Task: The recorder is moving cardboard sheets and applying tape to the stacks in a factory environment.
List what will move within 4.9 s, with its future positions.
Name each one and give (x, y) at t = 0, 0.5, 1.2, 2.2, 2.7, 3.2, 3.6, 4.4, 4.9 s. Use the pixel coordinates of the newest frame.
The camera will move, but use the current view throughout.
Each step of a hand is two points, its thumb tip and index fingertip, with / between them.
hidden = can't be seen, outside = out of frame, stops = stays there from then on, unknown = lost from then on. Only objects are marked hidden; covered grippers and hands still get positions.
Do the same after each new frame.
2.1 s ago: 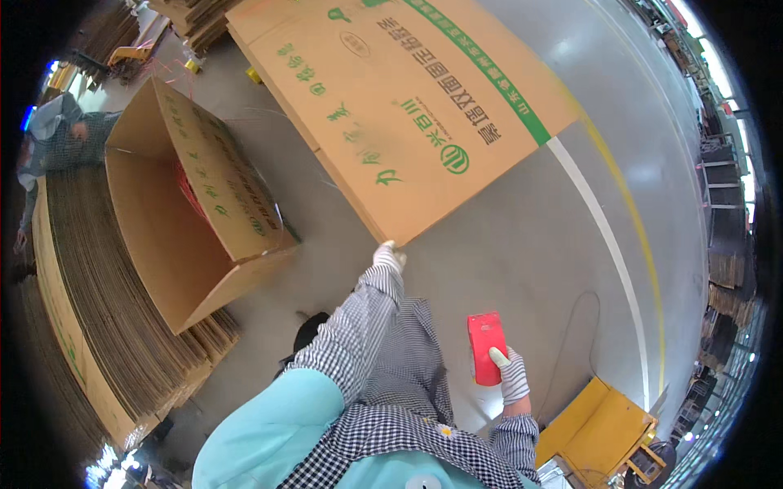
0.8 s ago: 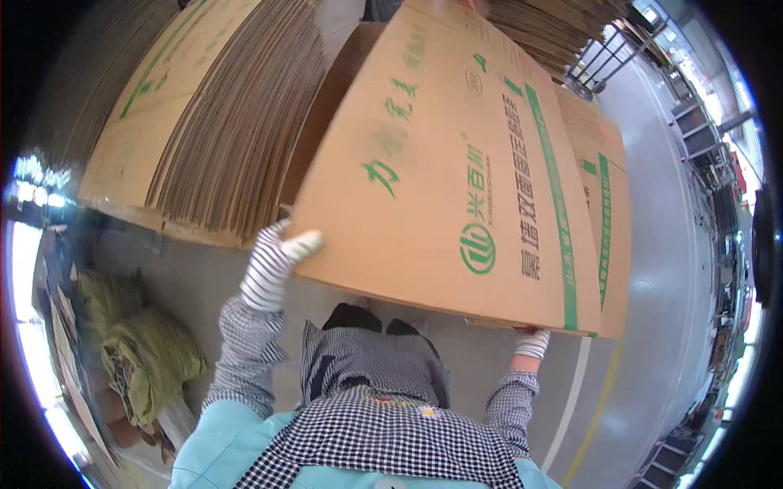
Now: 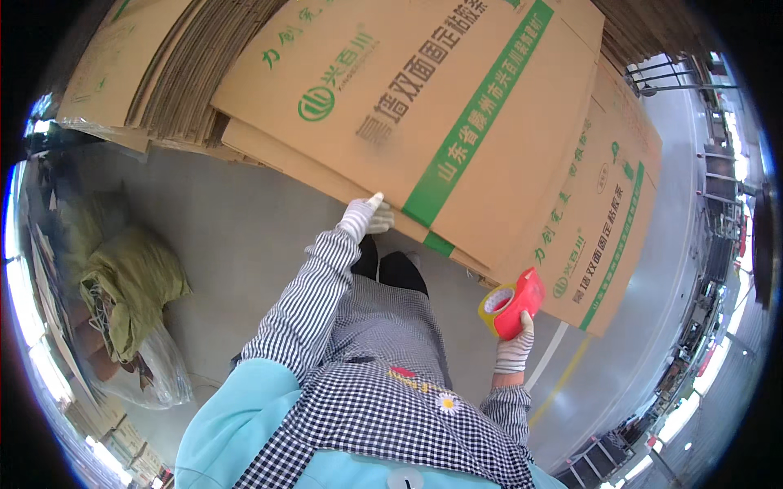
red tape dispenser: (513, 304) (444, 276) (373, 233) (496, 283) (491, 326) (506, 335) (477, 331) (350, 276) (340, 265)
flattened printed cardboard box: (422, 86) (423, 93) (423, 93) (423, 93) (423, 93) (423, 93) (419, 118) (341, 153) (372, 148)
flattened printed cardboard box: (306, 174) (306, 174) (306, 174) (306, 174) (363, 182) (371, 184) (371, 184) hidden hidden
left hand: (381, 194)/(386, 208) (398, 210)/(436, 238) (286, 177)/(261, 172) (276, 186)/(274, 191) (298, 163)/(288, 163) (420, 209)/(412, 205) (368, 172)/(368, 175) (314, 234)/(326, 237) (251, 200)/(257, 204)
right hand: (528, 311)/(522, 300) (450, 302)/(453, 266) (371, 242)/(395, 231) (485, 295)/(499, 292) (486, 328)/(500, 330) (507, 337)/(510, 337) (480, 335)/(479, 323) (353, 290)/(371, 277) (342, 275)/(366, 265)

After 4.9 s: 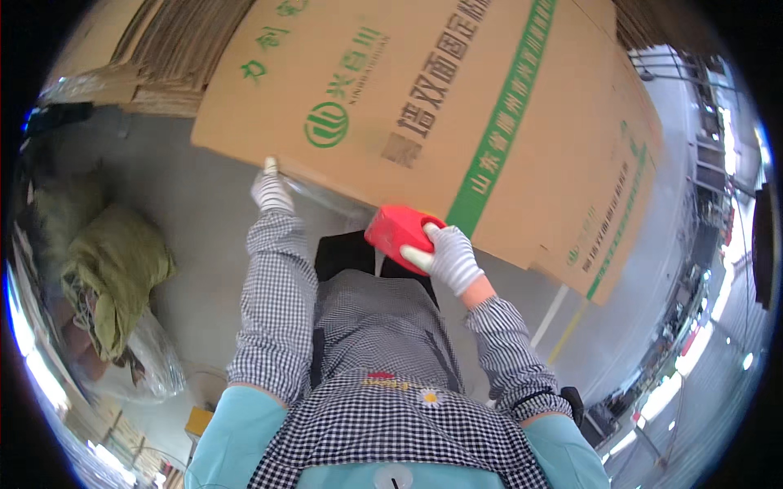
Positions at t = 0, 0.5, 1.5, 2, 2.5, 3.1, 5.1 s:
red tape dispenser: (404, 236) (501, 249) (520, 213) (530, 211) (496, 298) (512, 327) (539, 381)
flattened printed cardboard box: (428, 98) (424, 94) (447, 87) (429, 77) (443, 53) (453, 38) (467, 192)
left hand: (268, 157)/(273, 163) (260, 158)/(266, 159) (449, 212)/(444, 203) (219, 139)/(235, 134) (329, 210)/(358, 204) (300, 150)/(319, 145) (359, 385)/(356, 370)
right hand: (410, 248)/(435, 236) (487, 270)/(504, 260) (520, 216)/(521, 212) (535, 213)/(531, 209) (514, 298)/(500, 291) (530, 333)/(514, 320) (539, 386)/(540, 377)

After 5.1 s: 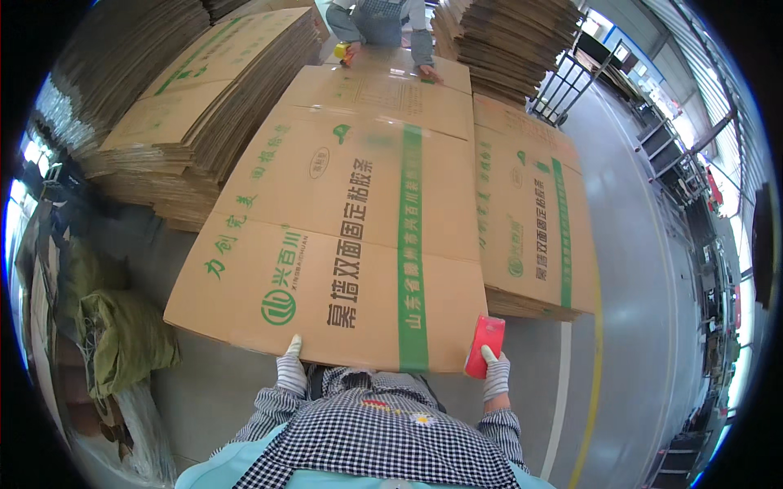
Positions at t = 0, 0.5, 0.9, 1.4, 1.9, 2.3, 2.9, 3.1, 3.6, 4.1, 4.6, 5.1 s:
red tape dispenser: (485, 346) (485, 338) (474, 317) (492, 319) (508, 294) (552, 309) (458, 253) (413, 184) (364, 144) (365, 135) (370, 137) (396, 150)
flattened printed cardboard box: (349, 214) (354, 197) (367, 159) (307, 108) (545, 173) (299, 241) (246, 208) stops
flattened printed cardboard box: hidden hidden hidden hidden (386, 114) (358, 171) (357, 186) (354, 178) (354, 178) (354, 178) (354, 178) (351, 173)
left hand: (299, 354)/(297, 340) (293, 313)/(299, 308) (315, 240)/(322, 244) (246, 117)/(237, 120) (313, 166)/(308, 130) (368, 246)/(367, 228) (423, 266)/(421, 253) (378, 188)/(406, 203) (333, 137)/(340, 144) (336, 122)/(357, 127) (306, 126)/(304, 130) (299, 137)/(303, 140)
right hand: (484, 347)/(487, 345) (485, 337)/(488, 336) (473, 318)/(479, 318) (496, 313)/(497, 316) (521, 283)/(515, 283) (567, 299)/(560, 303) (476, 239)/(471, 242) (425, 181)/(418, 184) (365, 143)/(373, 146) (370, 133)/(376, 133) (368, 131)/(376, 138) (396, 143)/(406, 151)

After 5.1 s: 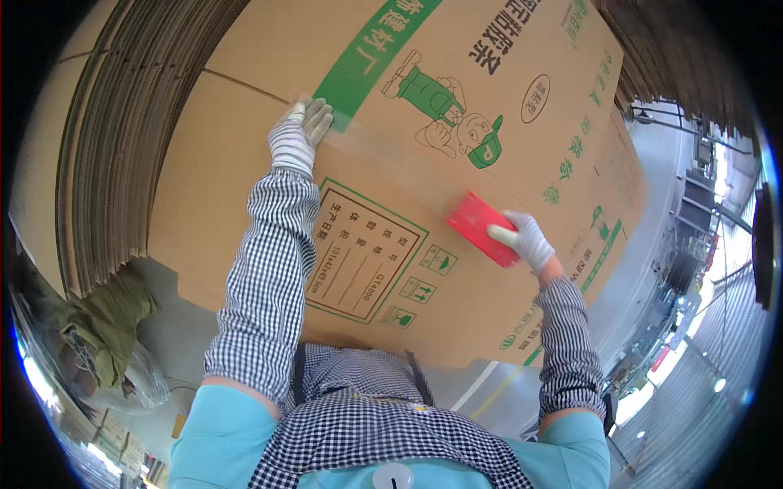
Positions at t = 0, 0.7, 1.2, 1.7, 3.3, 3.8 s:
red tape dispenser: (485, 227) (516, 282) (482, 307) (457, 236) (501, 407) (493, 430)
flattened printed cardboard box: (391, 147) (430, 147) (505, 54) (505, 54) (444, 184) (429, 229)
left hand: (303, 103)/(314, 102) (346, 190)/(370, 197) (466, 287)/(489, 279) (329, 147)/(322, 142) (345, 228)/(353, 195) (329, 308)/(350, 301)
right hand: (493, 229)/(497, 228) (519, 286)/(528, 279) (493, 324)/(495, 305) (452, 236)/(466, 227) (502, 406)/(512, 407) (498, 434)/(498, 428)

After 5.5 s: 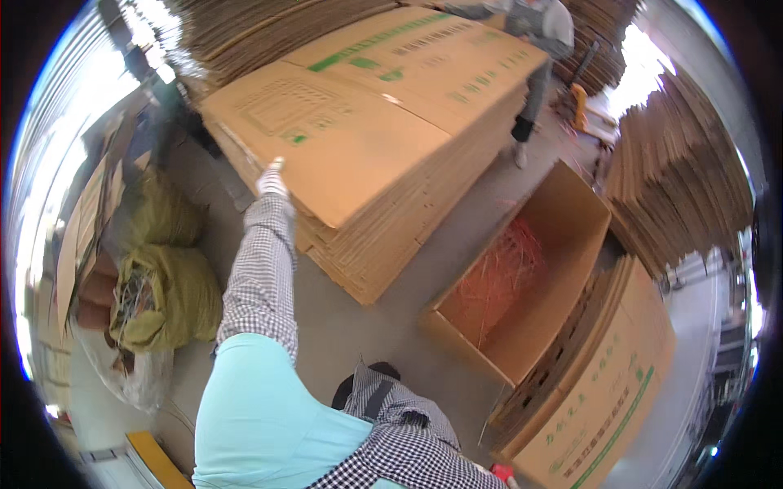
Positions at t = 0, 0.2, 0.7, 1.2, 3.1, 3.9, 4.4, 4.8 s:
red tape dispenser: (502, 473) outside outside outside outside outside outside outside
flattened printed cardboard box: (373, 104) (442, 145) (432, 138) (626, 435) stops
flattened printed cardboard box: (606, 385) (606, 385) (606, 385) (606, 385) (629, 420) (619, 443) (637, 418) (637, 418)
flattened printed cardboard box: hidden hidden hidden hidden hidden (552, 445) (583, 446) (583, 446)
left hand: (338, 175)/(338, 180) (354, 184)/(343, 197) (352, 197)/(361, 204) (487, 412)/(485, 412) (526, 426)/(519, 422) (581, 471)/(576, 473) (591, 488)/outside (584, 471)/(588, 482)
right hand: (524, 479)/(513, 481) outside outside outside outside outside outside outside

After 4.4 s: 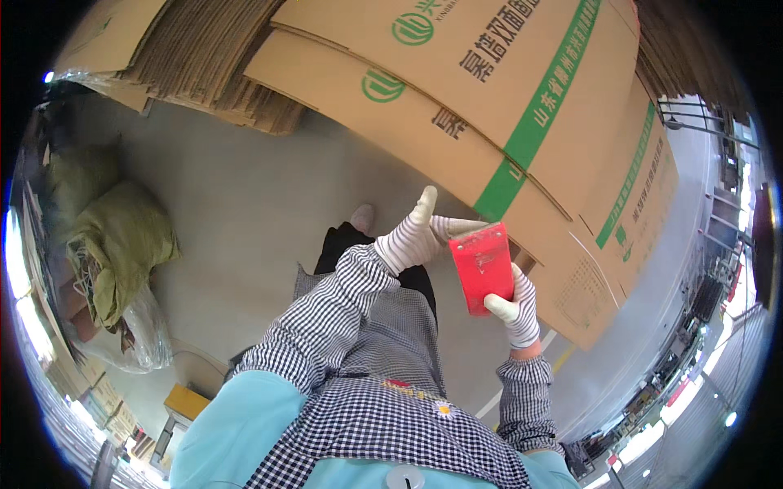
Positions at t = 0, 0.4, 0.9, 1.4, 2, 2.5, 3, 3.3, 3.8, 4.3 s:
red tape dispenser: (483, 268) (438, 220) (439, 194) (518, 257) (555, 302) (546, 332) (547, 341) (532, 324) (454, 307) (417, 259)
flattened printed cardboard box: (502, 73) (502, 73) (502, 73) (502, 73) (502, 73) (502, 73) (505, 102) (464, 130) stops
flattened printed cardboard box: (410, 128) (410, 128) (409, 121) (413, 139) (417, 129) (430, 138) hidden hidden hidden hidden
left hand: (439, 188)/(490, 234) (405, 153)/(434, 177) (331, 117)/(315, 98) (319, 113)/(315, 118) (409, 145)/(396, 131) (426, 141)/(414, 134) (474, 179)/(468, 180) (383, 243)/(408, 252) (435, 267)/(460, 267) (299, 175)/(284, 169)
right hand: (486, 297)/(490, 268) (442, 248)/(456, 224) (436, 197)/(464, 194) (512, 256)/(531, 259) (544, 306)/(562, 311) (544, 332)/(550, 334) (548, 343)/(549, 343) (544, 328)/(534, 319) (462, 327)/(470, 308) (414, 269)/(442, 261)

